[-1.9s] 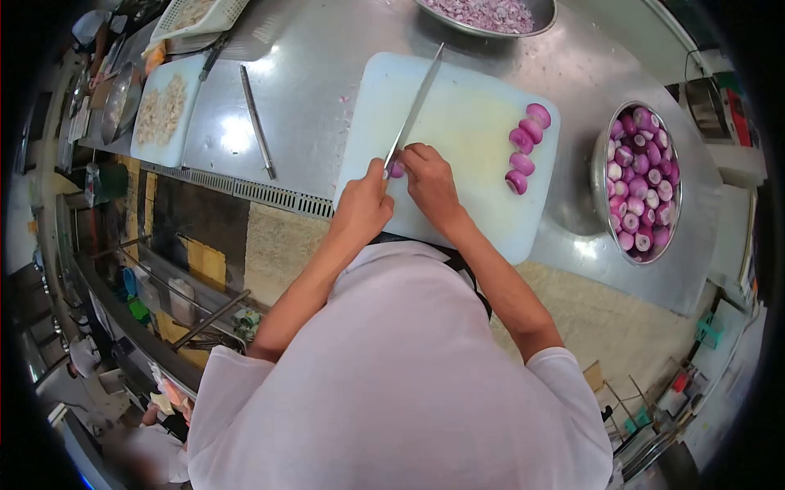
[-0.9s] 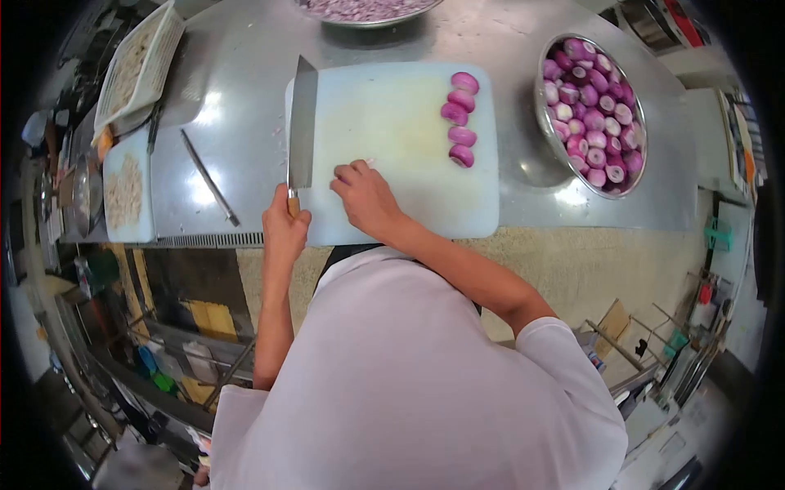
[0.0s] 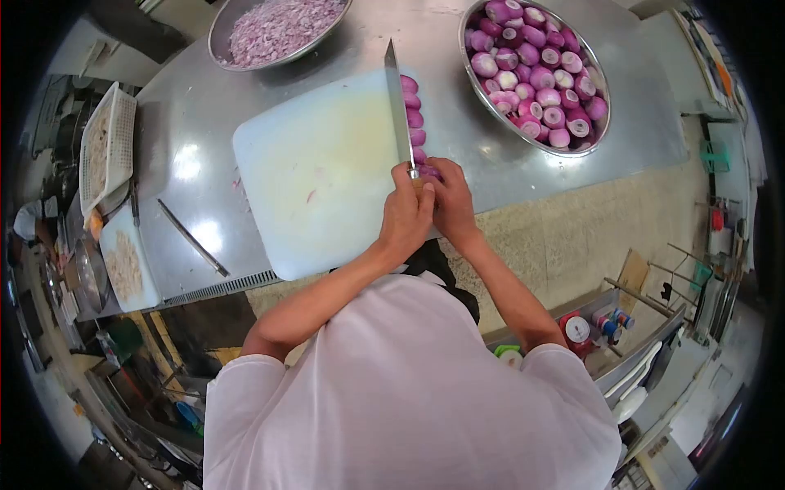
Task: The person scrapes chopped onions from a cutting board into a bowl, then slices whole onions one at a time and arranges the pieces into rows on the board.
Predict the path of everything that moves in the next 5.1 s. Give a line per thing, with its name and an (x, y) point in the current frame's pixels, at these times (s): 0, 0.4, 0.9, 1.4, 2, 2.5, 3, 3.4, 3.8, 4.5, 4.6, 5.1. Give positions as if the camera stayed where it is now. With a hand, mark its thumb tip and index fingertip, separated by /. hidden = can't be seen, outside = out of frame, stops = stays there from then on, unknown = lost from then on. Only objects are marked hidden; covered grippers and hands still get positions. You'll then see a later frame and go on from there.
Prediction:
cleaver with wooden handle: (400, 110) (325, 131) (300, 168) (285, 181) (305, 200) (288, 173) (295, 152) (294, 161) (308, 153) (252, 178) (251, 175) (257, 179)
peeled red onion: hidden hidden (534, 111) (335, 187) (323, 189) (318, 208) (318, 210) (319, 209) (321, 209) (368, 92) (366, 88) (375, 88)
red onion half: hidden hidden hidden hidden hidden (289, 193) (289, 193) (289, 193) (289, 193) (289, 193) (289, 193) (316, 206)
left hand: (426, 181)/(408, 163) (346, 212)/(329, 189) (310, 250)/(300, 230) (298, 264)/(289, 244) (298, 283)/(290, 265) (291, 249)/(281, 233) (304, 229)/(292, 213) (304, 247)/(291, 232) (316, 235)/(306, 216) (274, 247)/(263, 238) (274, 246)/(262, 236) (272, 253)/(259, 235)
right hand: (431, 189)/(424, 175) (473, 159)/(467, 148) (529, 122)/(533, 100) (327, 182)/(321, 167) (328, 180)/(325, 179) (317, 212)/(303, 202) (323, 203)/(317, 204) (321, 200)/(318, 202) (327, 201)/(321, 202) (369, 93)/(354, 82) (360, 90)/(348, 75) (317, 209)/(309, 200)

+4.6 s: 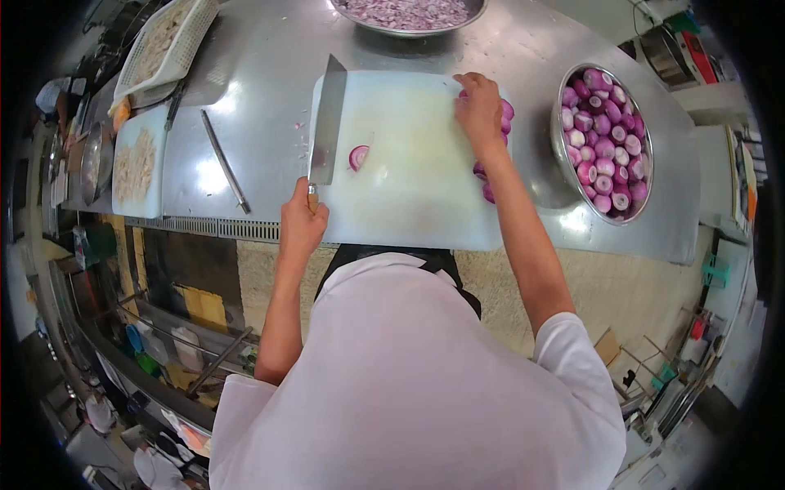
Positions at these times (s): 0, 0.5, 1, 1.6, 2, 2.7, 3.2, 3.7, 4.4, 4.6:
cleaver with wooden handle: (328, 122) (338, 127) (384, 130) (388, 133) (392, 134) (323, 128) (327, 121) (335, 125) (392, 159) (398, 131)
red onion half: (358, 157) (382, 179) (373, 188) (374, 189) (376, 187) (460, 107) (469, 113) stops
peeled red onion: hidden hidden hidden hidden hidden hidden (605, 165) (438, 141) (392, 152) (393, 154)
left hand: (321, 200)/(312, 186) (321, 206)/(314, 184) (359, 216)/(354, 191) (363, 223)/(358, 203) (369, 219)/(364, 200) (318, 209)/(313, 192) (318, 203)/(312, 181) (321, 201)/(316, 178) (348, 244)/(347, 227) (362, 207)/(359, 191)
right hand: (462, 92)/(457, 75) (381, 182)/(379, 170) (383, 180)/(380, 181) (386, 183)/(383, 181) (388, 182)/(384, 180) (462, 119)/(450, 107) (610, 171)/(609, 152) (448, 141)/(453, 121) (410, 146)/(407, 143) (400, 154)/(398, 145)

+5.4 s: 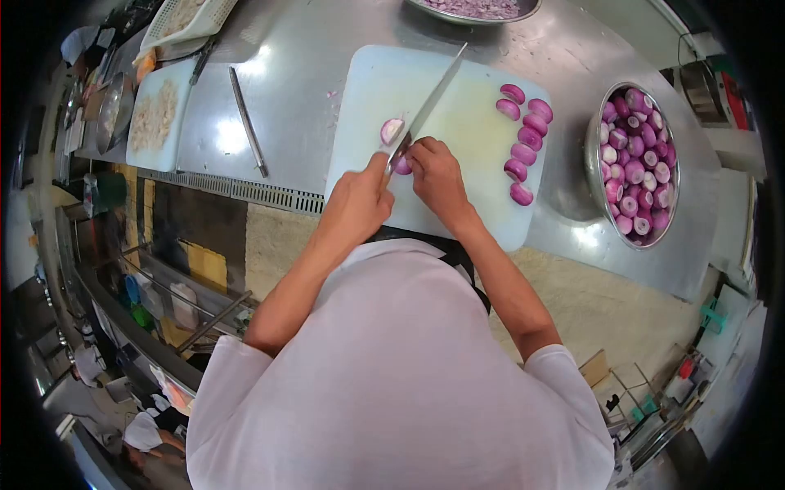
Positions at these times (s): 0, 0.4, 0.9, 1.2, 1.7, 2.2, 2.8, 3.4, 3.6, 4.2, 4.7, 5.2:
cleaver with wooden handle: (427, 108) (432, 113) (443, 114) (446, 113) (402, 80) (360, 103) (397, 107) (423, 100) (419, 112) (425, 114) (374, 86) (371, 91)
peeled red onion: (402, 164) (404, 166) (407, 166) (407, 163) (402, 162) (501, 124) stops
red onion half: (391, 130) (391, 130) (391, 130) (391, 130) (391, 130) (391, 130) (394, 162) (400, 164) (401, 165) (405, 165) (393, 163) (498, 143)
left hand: (384, 189)/(383, 165) (389, 191)/(388, 173) (393, 194)/(393, 173) (398, 187)/(398, 168) (365, 176)/(364, 154) (341, 182)/(338, 165) (360, 192)/(359, 169) (389, 181)/(386, 156) (384, 197)/(381, 171) (385, 201)/(385, 176) (354, 168)/(353, 143) (348, 174)/(350, 151)
right hand: (418, 158)/(411, 154) (419, 160)/(415, 155) (423, 162)/(420, 158) (424, 163)/(421, 160) (404, 161)/(406, 149) (428, 121)/(427, 103) (406, 163)/(402, 151) (412, 158)/(408, 157) (414, 160)/(409, 159) (418, 161)/(414, 160) (390, 173)/(387, 159) (617, 159)/(628, 151)

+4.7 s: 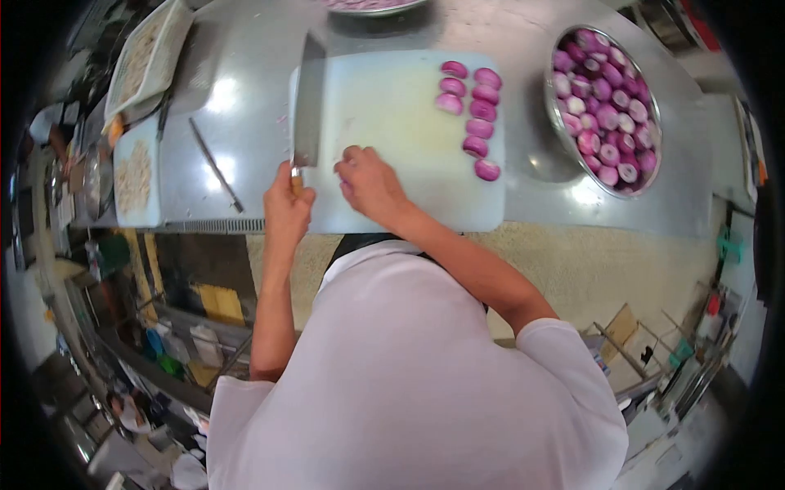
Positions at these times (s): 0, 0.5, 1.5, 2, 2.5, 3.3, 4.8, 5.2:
cleaver with wooden handle: (308, 104) (309, 109) (332, 130) (362, 100) (339, 118) (366, 105) (270, 114) (296, 117)
red onion half: (347, 171) (452, 124) stops
peeled red onion: hidden (588, 121) (375, 138) (376, 140) (361, 166) (360, 164) (446, 148) (446, 148)
red onion half: hidden hidden hidden (313, 134) (313, 134) (313, 134) (313, 134) (363, 153)
left hand: (309, 187)/(303, 164) (308, 193)/(304, 171) (312, 226)/(307, 199) (343, 183)/(336, 165) (326, 209)/(318, 186) (350, 191)/(342, 171) (281, 193)/(277, 172) (297, 203)/(293, 182)
right hand: (347, 182)/(340, 170) (578, 108)/(589, 96) (374, 139)/(369, 125) (370, 142)/(364, 129) (364, 162)/(353, 155) (366, 160)/(363, 161) (328, 151)/(323, 120) (360, 159)/(356, 138)

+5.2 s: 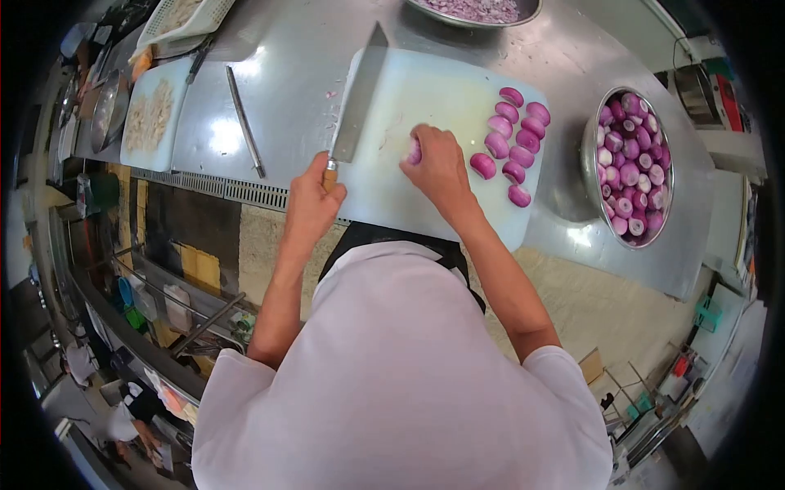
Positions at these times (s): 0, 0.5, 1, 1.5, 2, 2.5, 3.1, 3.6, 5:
cleaver with wooden handle: (359, 96) (428, 112) (444, 111) (455, 118) (451, 109) (396, 98) (505, 125) (475, 108) (410, 145)
red onion half: (415, 151) (410, 163) (410, 164) (413, 157) (414, 160) (475, 181) (497, 190) stops
left hand: (337, 182)/(337, 160) (387, 189)/(389, 162) (395, 186)/(397, 162) (403, 191)/(404, 173) (394, 181)/(398, 157) (365, 178)/(367, 157) (496, 207)/(489, 181) (455, 192)/(451, 169) (356, 224)/(358, 196)
right hand: (410, 156)/(411, 134) (424, 158)/(418, 154) (425, 157)/(423, 154) (430, 164)/(428, 163) (428, 160)/(429, 154) (474, 198)/(471, 186) (497, 207)/(496, 192) (594, 196)/(603, 182) (437, 142)/(437, 137)

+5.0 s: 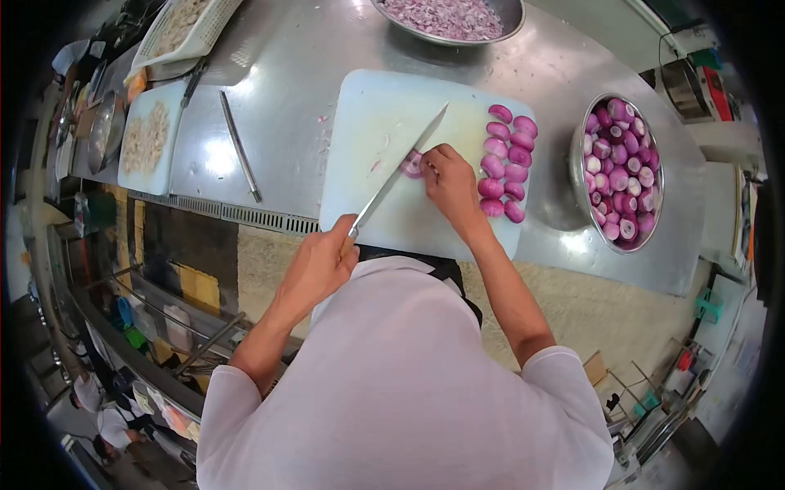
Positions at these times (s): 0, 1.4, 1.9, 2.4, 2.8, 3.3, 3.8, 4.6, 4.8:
cleaver with wooden handle: (400, 168) (416, 124) (423, 133) (431, 132) (436, 130) (350, 125) (350, 129) (398, 124) (406, 119)
peeled red onion: (413, 164) (390, 181) (391, 182) (395, 183) (397, 182) (406, 154) (470, 109) stops
red onion half: hidden (388, 156) (388, 156) (388, 156) (388, 156) (388, 156) (377, 144) (382, 181) (385, 180)
left hand: (352, 247)/(352, 220) (378, 195)/(375, 174) (376, 209)/(377, 187) (380, 203)/(383, 178) (380, 206)/(382, 181) (328, 204)/(332, 185) (331, 210)/(329, 187) (367, 207)/(365, 184) (375, 197)/(374, 172)
right hand: (427, 163)/(426, 157) (403, 176)/(397, 173) (404, 177)/(402, 176) (410, 180)/(405, 177) (412, 179)/(409, 177) (409, 157)/(403, 142) (378, 146)/(376, 133) (399, 173)/(393, 171) (401, 173)/(395, 171)

